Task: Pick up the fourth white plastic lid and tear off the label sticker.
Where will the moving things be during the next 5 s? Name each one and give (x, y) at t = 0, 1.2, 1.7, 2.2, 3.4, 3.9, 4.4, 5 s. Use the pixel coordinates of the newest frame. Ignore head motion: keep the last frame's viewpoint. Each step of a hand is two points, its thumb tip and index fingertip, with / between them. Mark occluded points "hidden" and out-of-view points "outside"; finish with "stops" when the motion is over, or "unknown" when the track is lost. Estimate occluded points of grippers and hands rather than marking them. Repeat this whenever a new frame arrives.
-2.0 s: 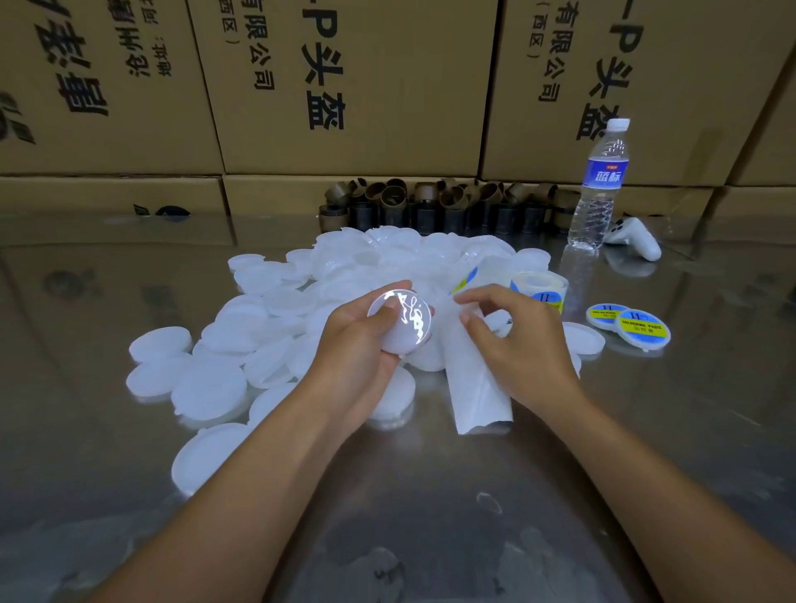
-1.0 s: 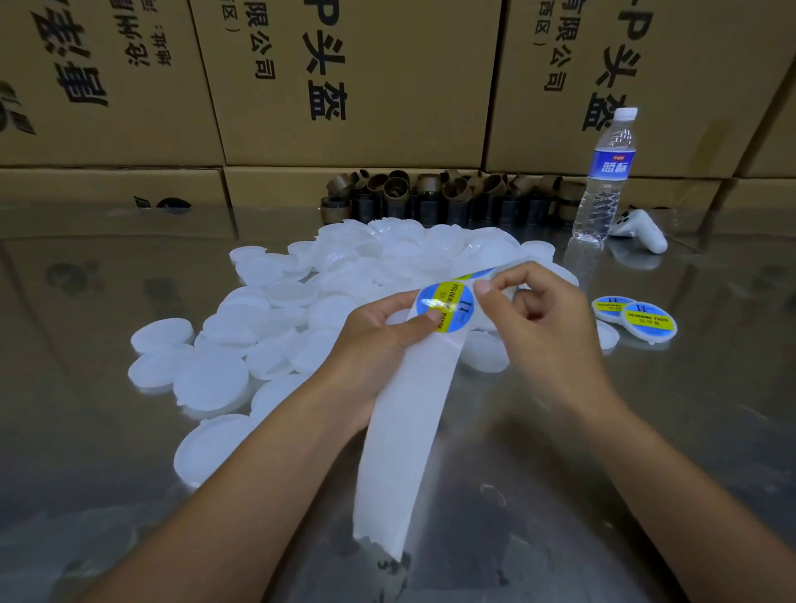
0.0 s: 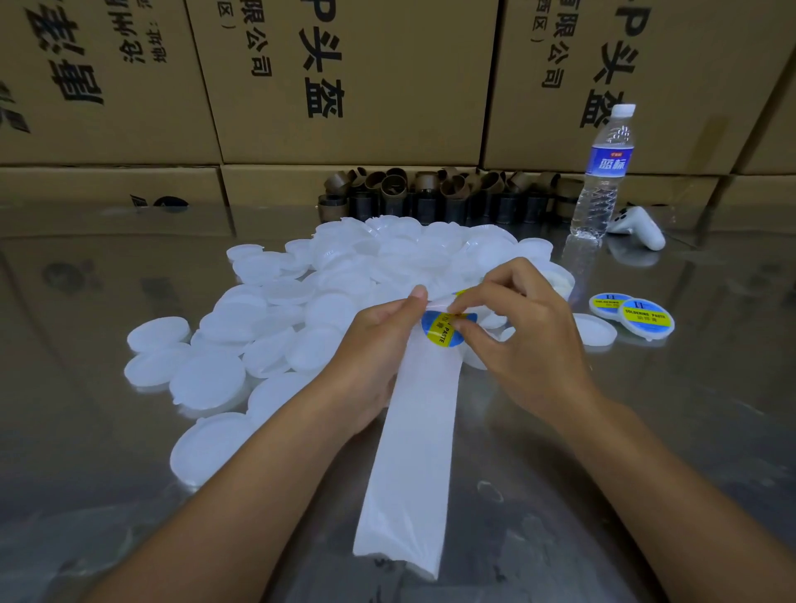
white plastic lid: hidden (394, 301) (409, 302) (436, 321) (438, 324) (442, 324) (445, 327) (436, 321)
round blue and yellow sticker: (444, 327) (521, 241) (480, 267) (438, 318) (441, 321) (442, 323) (445, 325) (436, 320)
left hand: (423, 288)/(454, 317) (400, 287)/(389, 254) (421, 289)/(421, 260) (405, 262)/(459, 276) (430, 278)/(466, 281) (447, 341)/(469, 281) (455, 343)/(472, 287) (428, 285)/(454, 290)
right hand: (457, 318)/(450, 303) (507, 254)/(529, 225) (481, 276)/(502, 210) (453, 297)/(467, 236) (454, 301)/(461, 264) (458, 307)/(447, 278) (457, 306)/(460, 246) (445, 288)/(445, 295)

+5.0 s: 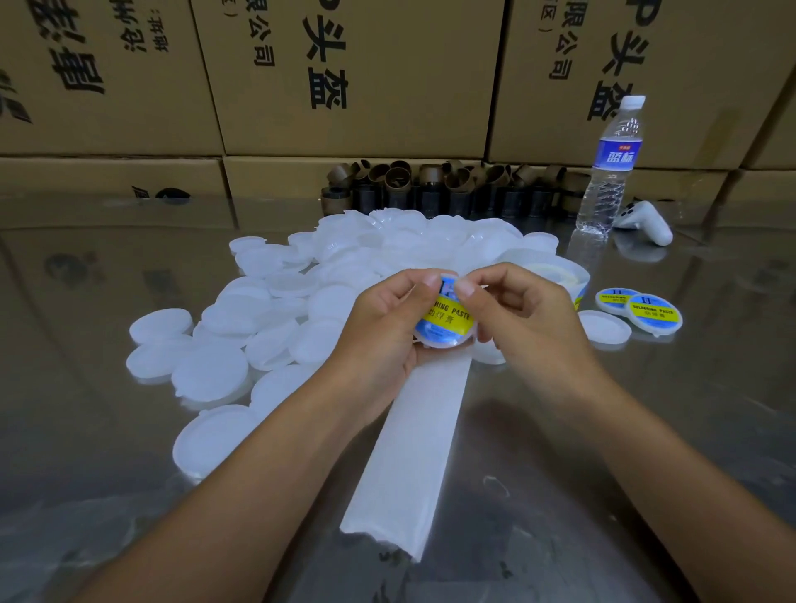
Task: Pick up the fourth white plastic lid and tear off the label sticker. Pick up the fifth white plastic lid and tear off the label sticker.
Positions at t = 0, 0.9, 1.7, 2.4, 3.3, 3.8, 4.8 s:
white plastic lid: (444, 313) (451, 289) (436, 302) (553, 235) (645, 311) (701, 356) (701, 356)
white plastic lid: (488, 351) (488, 351) (488, 351) (488, 351) (488, 351) (488, 351) (521, 289)
round blue and yellow sticker: (444, 312) (451, 286) (436, 300) (553, 234) (646, 308) (702, 352) (702, 352)
left hand: (434, 277)/(460, 283) (439, 281)/(442, 279) (445, 275)/(441, 284) (418, 270)/(426, 263) (399, 281)/(410, 267) (403, 279)/(414, 269) (405, 278)/(421, 269)
right hand: (452, 280)/(452, 287) (473, 273)/(451, 284) (435, 316)/(433, 289) (561, 250)/(566, 226) (632, 307)/(636, 305) (576, 280)/(576, 288) (540, 271)/(534, 277)

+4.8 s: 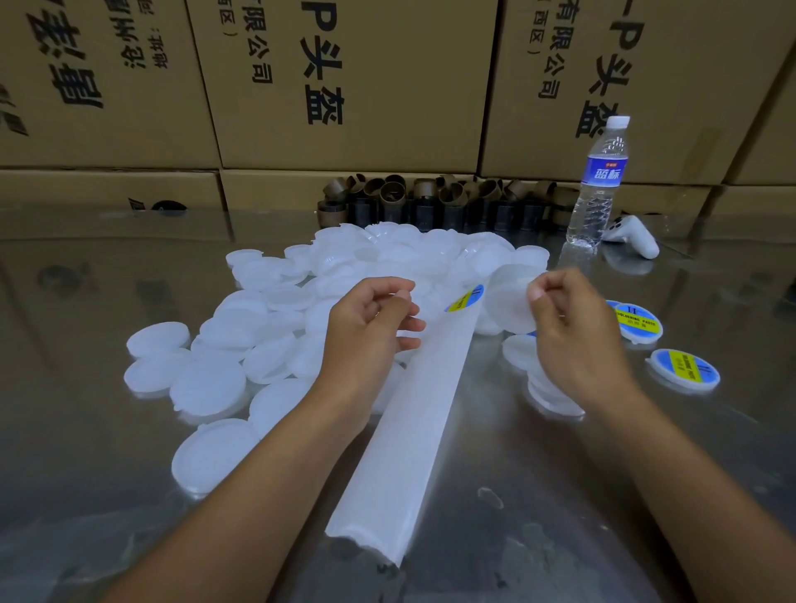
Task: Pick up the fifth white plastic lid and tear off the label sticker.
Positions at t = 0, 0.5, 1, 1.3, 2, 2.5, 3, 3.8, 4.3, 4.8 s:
white plastic lid: (512, 306) (466, 319) (431, 314) (412, 312) (391, 312) (390, 315) (397, 318) (392, 317) (390, 316) (373, 306)
round blue and yellow sticker: (465, 300) (465, 300) (465, 300) (465, 300) (463, 300) (444, 322) (447, 328) (442, 329) (442, 340) (501, 248)
label roll with white backing strip: (415, 408) (415, 408) (415, 408) (415, 408) (440, 405) (411, 412) (411, 413) (412, 414) (412, 415) (441, 422)
left hand: (401, 293)/(416, 285) (451, 301)/(453, 302) (436, 289)/(451, 290) (415, 290)/(433, 284) (406, 287)/(406, 275) (431, 312)/(414, 286) (435, 316)/(424, 293) (422, 305)/(417, 292) (418, 309)/(414, 287) (383, 281)/(386, 269)
right hand: (531, 287)/(525, 292) (486, 287)/(464, 296) (457, 317)/(459, 310) (483, 290)/(497, 303) (471, 298)/(487, 259) (456, 298)/(466, 292) (454, 313)/(446, 287) (451, 328)/(442, 305) (468, 336)/(453, 333) (498, 286)/(511, 252)

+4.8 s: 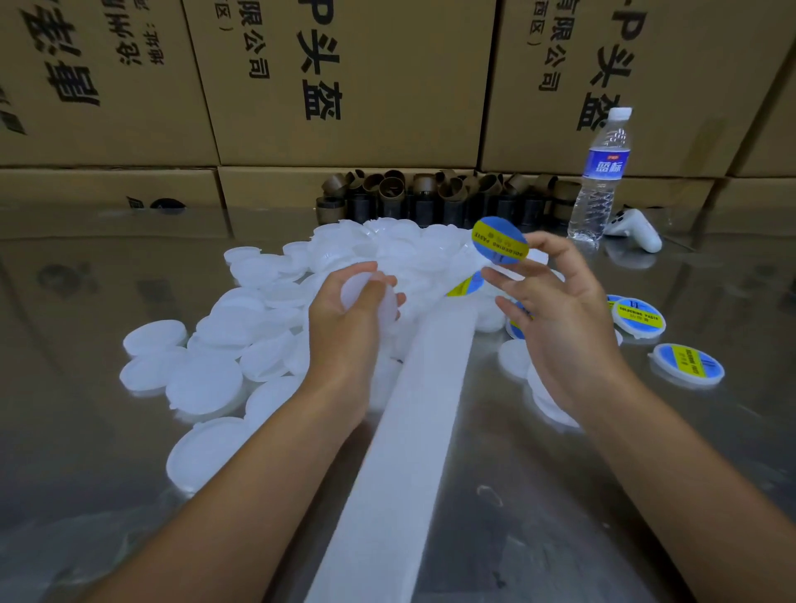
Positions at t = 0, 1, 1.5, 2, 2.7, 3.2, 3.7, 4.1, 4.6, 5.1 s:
white plastic lid: (369, 302) (433, 329) (437, 332) (439, 333) (441, 334) (442, 332) (446, 333) (438, 326) (429, 315) (445, 297)
round blue and yellow sticker: (500, 241) (439, 316) (441, 330) (440, 332) (442, 334) (443, 332) (446, 332) (439, 326) (430, 314) (445, 295)
left hand: (380, 277)/(383, 264) (394, 271)/(459, 295) (400, 273)/(464, 300) (399, 273)/(470, 297) (403, 273)/(469, 296) (408, 269)/(476, 295) (454, 354)/(479, 303) (442, 294)/(468, 289) (431, 293)/(443, 282) (432, 293)/(437, 290)
right hand: (498, 281)/(510, 245) (458, 304)/(437, 258) (453, 303)/(445, 257) (446, 311)/(445, 259) (446, 312)/(439, 269) (444, 320)/(435, 277) (447, 311)/(450, 253) (451, 291)/(456, 272) (444, 298)/(448, 311) (438, 301)/(449, 287)

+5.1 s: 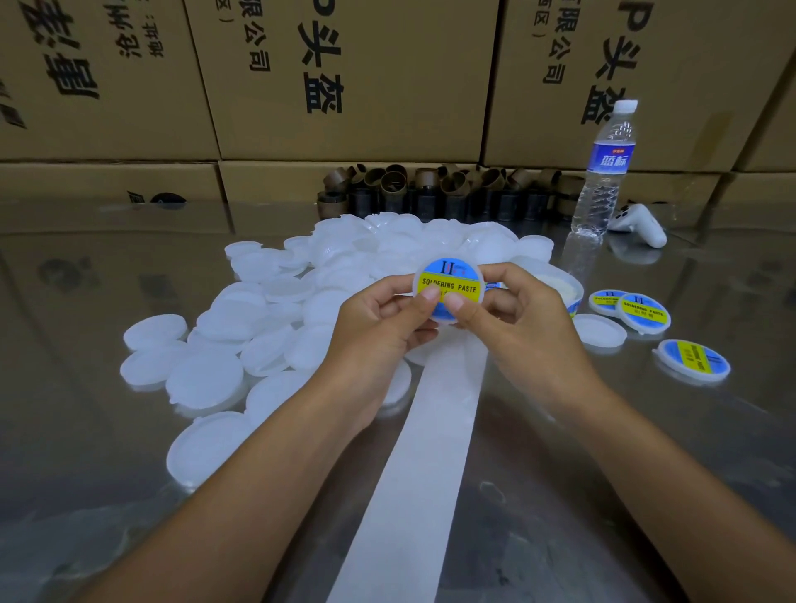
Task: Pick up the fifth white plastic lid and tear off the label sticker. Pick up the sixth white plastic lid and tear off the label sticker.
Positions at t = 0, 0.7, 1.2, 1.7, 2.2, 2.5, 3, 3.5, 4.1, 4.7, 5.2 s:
white plastic lid: (448, 291) (449, 299) (430, 301) (524, 239) (646, 296) (652, 302) (669, 316) stops
white plastic lid: hidden hidden hidden (418, 339) (418, 339) (417, 339) (413, 306) (438, 287) (414, 306) (407, 311) (392, 304)
round blue and yellow sticker: (448, 288) (449, 298) (430, 300) (524, 239) (642, 292) (650, 298) (670, 314) stops
round blue and yellow sticker: (478, 292) (478, 292) (478, 292) (478, 292) (478, 292) (478, 292) (478, 292) (480, 292) (483, 292) (552, 244) (487, 305)
label roll with white backing strip: (442, 416) (442, 416) (442, 416) (442, 416) (442, 416) (442, 416) (442, 416) (442, 416) (446, 415) (484, 377) (417, 366)
left hand: (434, 287)/(439, 284) (441, 276)/(447, 285) (425, 266)/(436, 277) (404, 269)/(407, 264) (406, 308)/(419, 292) (419, 328)/(422, 305) (409, 302)/(407, 289) (437, 294)/(439, 285) (426, 287)/(430, 287) (418, 294)/(425, 261) (403, 289)/(415, 262)
right hand: (440, 295)/(452, 281) (460, 285)/(441, 280) (447, 299)/(443, 282) (538, 248)/(536, 234) (636, 284)/(636, 285) (622, 294)/(626, 298) (495, 292)/(480, 273) (452, 297)/(448, 274) (491, 283)/(513, 276) (563, 246)/(588, 214) (495, 304)/(496, 282)

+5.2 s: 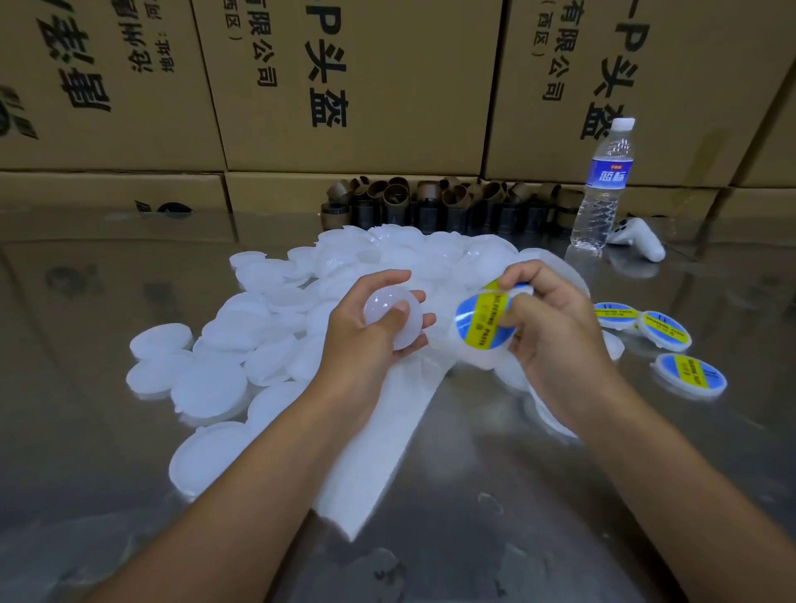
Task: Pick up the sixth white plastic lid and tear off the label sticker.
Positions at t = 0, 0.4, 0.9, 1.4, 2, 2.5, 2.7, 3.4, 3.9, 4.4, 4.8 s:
white plastic lid: (393, 317) hidden hidden hidden hidden hidden hidden (393, 322) (407, 319) (433, 338) (439, 340)
round blue and yellow sticker: (485, 320) (451, 326) (441, 307) (446, 315) (445, 321) (440, 333) (437, 340) (505, 282) (483, 283) (447, 325) (441, 338)
label roll with white backing strip: (417, 379) (432, 390) (445, 405) (453, 404) (456, 404) (459, 408) (463, 408) (453, 399) stops
left hand: (404, 302)/(416, 277) (416, 267)/(440, 306) (446, 315)/(454, 302) (449, 330)/(456, 312) (447, 331)/(460, 316) (429, 299)/(453, 314) (423, 304)/(443, 317) (432, 305)/(419, 289) (390, 269)/(420, 272) (401, 277)/(455, 300) (403, 277)/(455, 309)
right hand: (493, 318)/(494, 297) (465, 332)/(475, 316) (458, 305)/(458, 273) (457, 310)/(455, 276) (454, 314)/(445, 290) (456, 317)/(450, 305) (460, 328)/(451, 327) (526, 294)/(526, 277) (478, 294)/(490, 263) (456, 309)/(458, 244) (444, 314)/(435, 269)

